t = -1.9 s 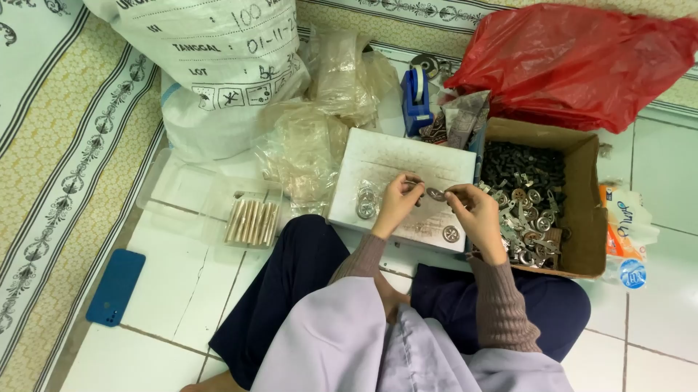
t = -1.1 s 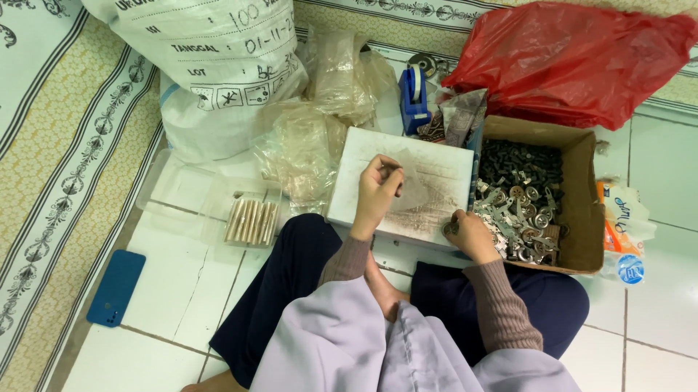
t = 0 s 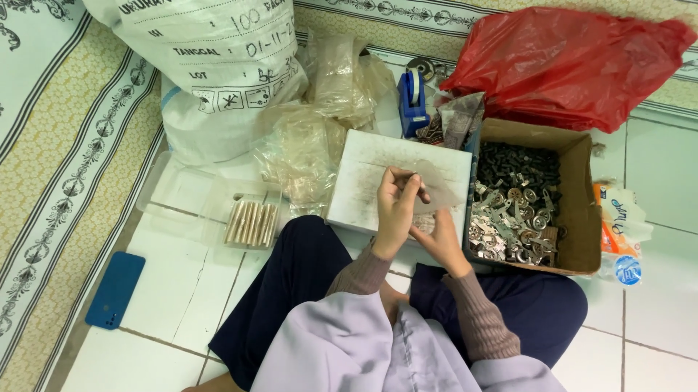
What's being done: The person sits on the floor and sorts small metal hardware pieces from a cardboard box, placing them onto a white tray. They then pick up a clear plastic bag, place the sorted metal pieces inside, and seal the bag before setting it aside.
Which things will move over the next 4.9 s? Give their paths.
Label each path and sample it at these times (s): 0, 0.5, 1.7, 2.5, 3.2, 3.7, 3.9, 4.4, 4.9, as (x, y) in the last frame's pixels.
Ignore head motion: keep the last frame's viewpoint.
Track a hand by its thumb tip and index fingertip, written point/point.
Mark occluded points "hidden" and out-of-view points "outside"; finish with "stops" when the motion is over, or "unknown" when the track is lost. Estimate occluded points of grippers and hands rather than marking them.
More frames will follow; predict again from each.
clear plastic bag: (432, 196) (461, 177) (396, 161) (454, 163) (424, 201) (417, 193) (435, 207) (431, 214) (442, 228)
left hand: (417, 175)/(416, 179) (386, 175)/(388, 169) (426, 219)/(424, 204) (428, 218)/(432, 208) (415, 214)/(417, 210) (390, 190)/(357, 167) (420, 211)/(437, 191) (420, 212)/(414, 210) (458, 220)/(452, 215)
right hand: (398, 220)/(423, 195) (434, 195)/(424, 190) (445, 207)/(444, 200) (432, 228)/(428, 209) (434, 217)/(423, 220) (442, 211)/(426, 212) (428, 218)/(420, 220) (439, 218)/(422, 215) (430, 220)/(429, 222)

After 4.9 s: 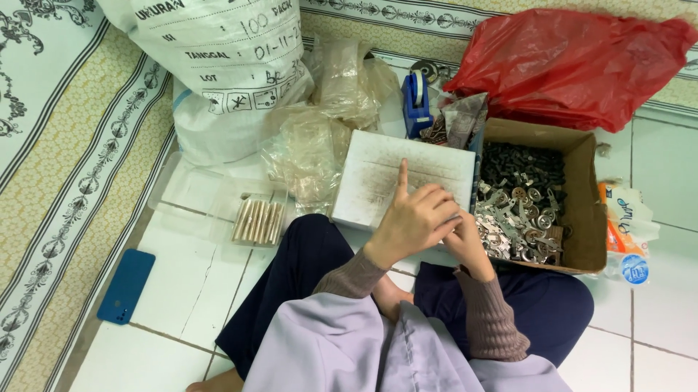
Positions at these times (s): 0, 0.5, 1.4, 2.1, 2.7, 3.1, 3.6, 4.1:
clear plastic bag: (445, 226) (438, 228) (442, 193) (440, 213) (440, 209) (438, 207) (436, 210) (438, 224)
left hand: (461, 218)/(455, 213) (451, 214)/(445, 206) (433, 196)/(438, 192) (410, 193)/(408, 210) (429, 194)/(431, 192) (424, 194)/(427, 190) (411, 198)/(421, 209) (432, 210)/(433, 200)
right hand: (433, 219)/(433, 221) (433, 211)/(434, 194) (451, 205)/(442, 201) (482, 214)/(473, 220) (483, 207)/(468, 214) (450, 210)/(451, 198) (454, 204)/(454, 208) (462, 211)/(461, 221)

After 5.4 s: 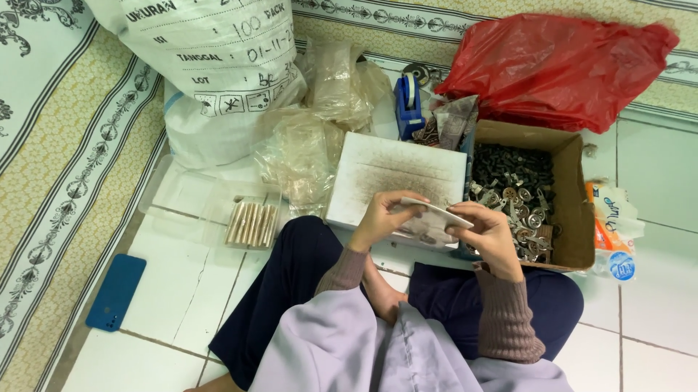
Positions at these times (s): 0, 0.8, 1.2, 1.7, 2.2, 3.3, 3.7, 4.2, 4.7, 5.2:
clear plastic bag: (430, 222) (428, 220) (428, 219) (420, 215) (435, 223) (428, 217) (427, 219) (420, 219) (419, 212) (427, 208)
left hand: (425, 210)/(430, 203) (429, 213)/(434, 209) (428, 210)/(432, 203) (414, 215)/(428, 190) (431, 217)/(438, 203) (436, 190)/(420, 217) (429, 196)/(427, 215) (406, 197)/(418, 197) (417, 198)/(416, 173) (414, 190)/(420, 170)
right hand: (442, 231)/(446, 212) (464, 217)/(444, 219) (445, 217)/(441, 206) (448, 209)/(439, 214) (443, 228)/(438, 207) (459, 211)/(437, 202) (447, 215)/(446, 200) (449, 203)/(434, 201) (449, 206)/(430, 200) (446, 196)/(440, 187)

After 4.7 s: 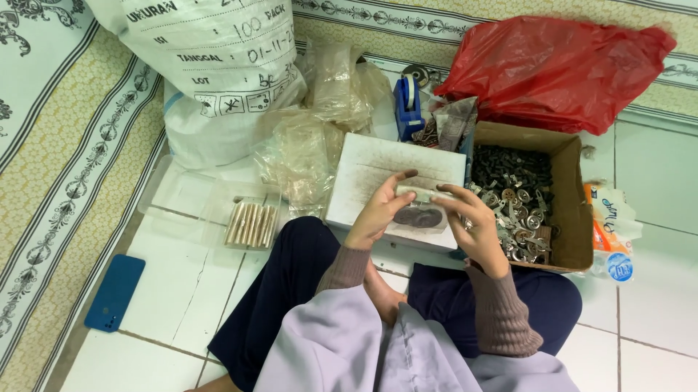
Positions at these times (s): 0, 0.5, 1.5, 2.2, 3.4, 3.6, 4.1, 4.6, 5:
clear plastic bag: (420, 210) (428, 206) (387, 195) (379, 193) (378, 193) (377, 195) (381, 195) (383, 186) (416, 186)
strip of clear tape: hidden hidden hidden hidden hidden hidden hidden (419, 216) (427, 191)
left hand: (417, 197)/(417, 171) (415, 188)/(421, 168) (388, 182)/(387, 181) (372, 187)/(371, 188) (370, 188)/(370, 189) (370, 188)/(370, 188) (374, 188)/(373, 188) (377, 178)/(379, 180) (412, 170)/(408, 200)
right hand: (449, 204)/(431, 198) (446, 195)/(440, 185) (400, 179)/(401, 170) (412, 119)/(417, 121) (413, 135)/(419, 139) (417, 138)/(420, 142) (445, 162)/(445, 160) (421, 214)/(419, 212) (436, 196)/(432, 194)

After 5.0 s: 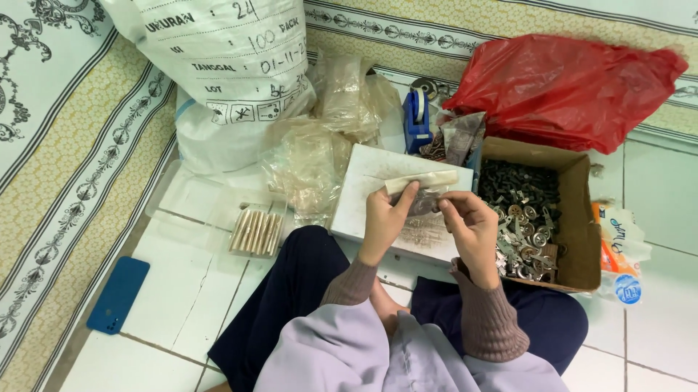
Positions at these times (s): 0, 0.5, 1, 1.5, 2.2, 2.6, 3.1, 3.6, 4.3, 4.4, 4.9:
clear plastic bag: (423, 191) (435, 200) (438, 202) (437, 202) (435, 214) (441, 215) (434, 211) (396, 208) (253, 233) (238, 233) (226, 227)
left hand: (420, 174)/(415, 204) (440, 184)/(435, 216) (430, 194)/(422, 232) (428, 185)/(431, 223) (429, 198)/(431, 216) (427, 196)/(431, 202) (438, 204)/(433, 199) (375, 204)/(378, 206) (244, 240)/(242, 238) (230, 241)/(226, 242) (229, 245)/(225, 242)
right hand: (443, 201)/(439, 199) (441, 203)/(440, 199) (440, 200)/(439, 197) (436, 198)/(468, 199) (441, 208)/(436, 193) (455, 212)/(456, 204) (456, 203)/(451, 196) (422, 198)/(413, 193) (265, 224)/(260, 220) (251, 222)/(246, 217) (235, 219)/(231, 216)

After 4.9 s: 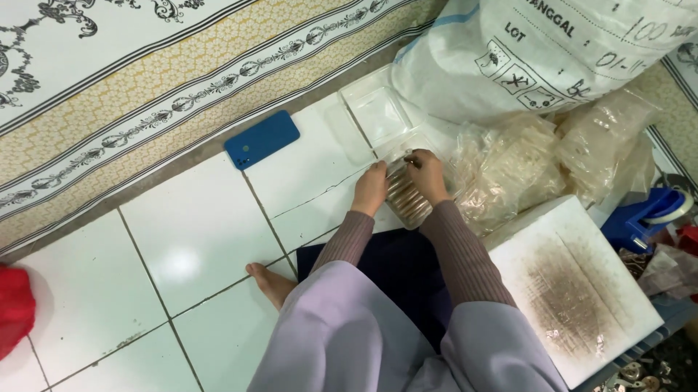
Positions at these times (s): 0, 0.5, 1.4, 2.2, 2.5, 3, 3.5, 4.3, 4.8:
left hand: (386, 182)/(385, 177) (414, 180)/(398, 159) (394, 186)/(390, 172) (406, 192)/(390, 169) (406, 187)/(394, 166) (410, 191)/(396, 167) (486, 221)/(469, 188) (683, 391)/outside outside
right hand: (409, 164)/(407, 157) (420, 163)/(426, 154) (435, 177)/(433, 171) (417, 182)/(426, 174) (419, 183)/(429, 174) (421, 186)/(432, 166) (500, 218)/(522, 196) outside outside

